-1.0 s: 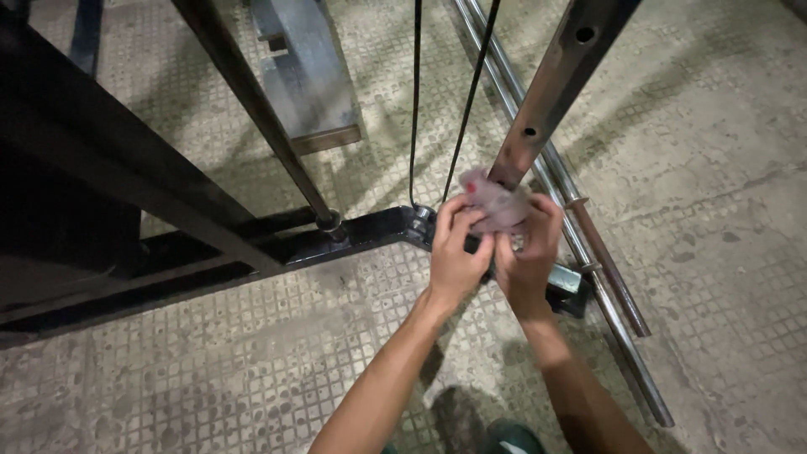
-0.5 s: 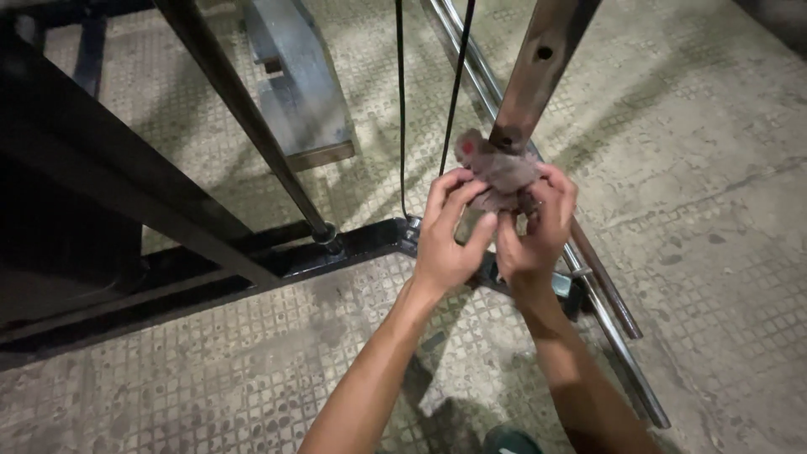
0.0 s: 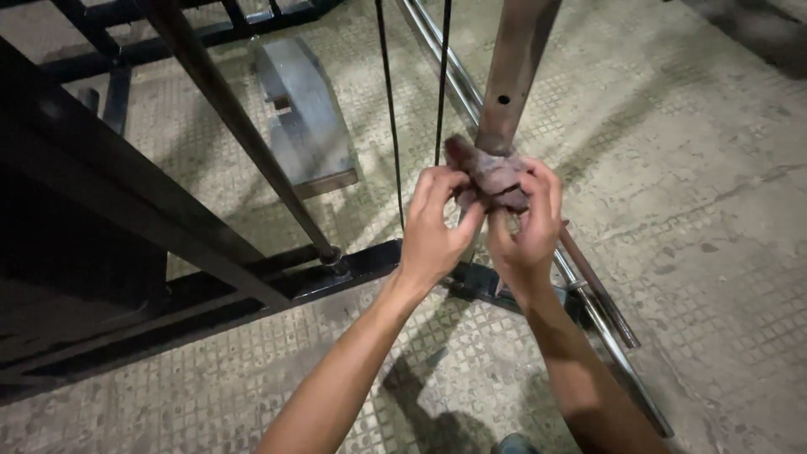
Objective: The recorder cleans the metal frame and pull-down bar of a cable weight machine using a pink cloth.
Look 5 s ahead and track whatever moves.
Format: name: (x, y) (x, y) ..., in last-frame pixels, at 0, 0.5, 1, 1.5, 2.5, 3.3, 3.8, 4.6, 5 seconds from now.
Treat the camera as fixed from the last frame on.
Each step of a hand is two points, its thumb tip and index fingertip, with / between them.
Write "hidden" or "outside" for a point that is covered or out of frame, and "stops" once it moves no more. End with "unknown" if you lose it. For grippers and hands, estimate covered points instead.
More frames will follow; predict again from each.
pink cloth with red-striped edge: (489, 174) (496, 143) (492, 176) (481, 223) (473, 273) (472, 279) (513, 260) (525, 282) (534, 276)
left hand: (479, 203)/(464, 178) (493, 164)/(474, 142) (486, 196)/(469, 169) (482, 250)/(487, 226) (481, 320)/(474, 279) (478, 329)/(478, 285) (512, 314)/(523, 278) (521, 341)/(521, 294) (520, 342)/(530, 292)
right hand: (502, 205)/(516, 174) (505, 167)/(525, 136) (505, 194)/(514, 172) (495, 239)/(497, 214) (480, 292)/(483, 274) (479, 295)/(480, 272) (523, 292)/(526, 267) (527, 297)/(538, 273) (536, 304)/(547, 279)

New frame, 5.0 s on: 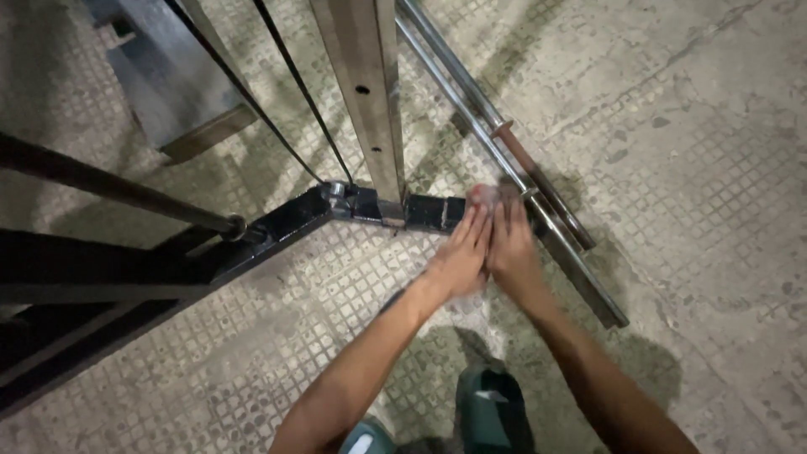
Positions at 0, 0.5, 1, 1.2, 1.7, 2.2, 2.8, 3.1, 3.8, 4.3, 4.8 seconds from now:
pink cloth with red-striped edge: (487, 201) (485, 209) (478, 201) (477, 201) (474, 191) (474, 208) (453, 246) (449, 228) (434, 226) (435, 226) (431, 221)
left hand: (483, 272)/(486, 218) (481, 263)/(484, 226) (472, 260)/(477, 217) (475, 265)/(475, 216) (473, 256)/(472, 208) (471, 256)/(466, 207) (452, 232)/(444, 228) (425, 213)/(424, 232) (421, 213)/(411, 209) (416, 223)/(402, 199) (406, 216)/(400, 208)
right hand: (492, 232)/(500, 202) (491, 235)/(496, 209) (489, 224)/(490, 203) (488, 222)/(487, 199) (489, 213)/(480, 193) (487, 222)/(482, 208) (470, 215)/(469, 201) (462, 213)/(457, 208) (465, 205)/(469, 184) (457, 215)/(458, 190) (448, 220)/(452, 206)

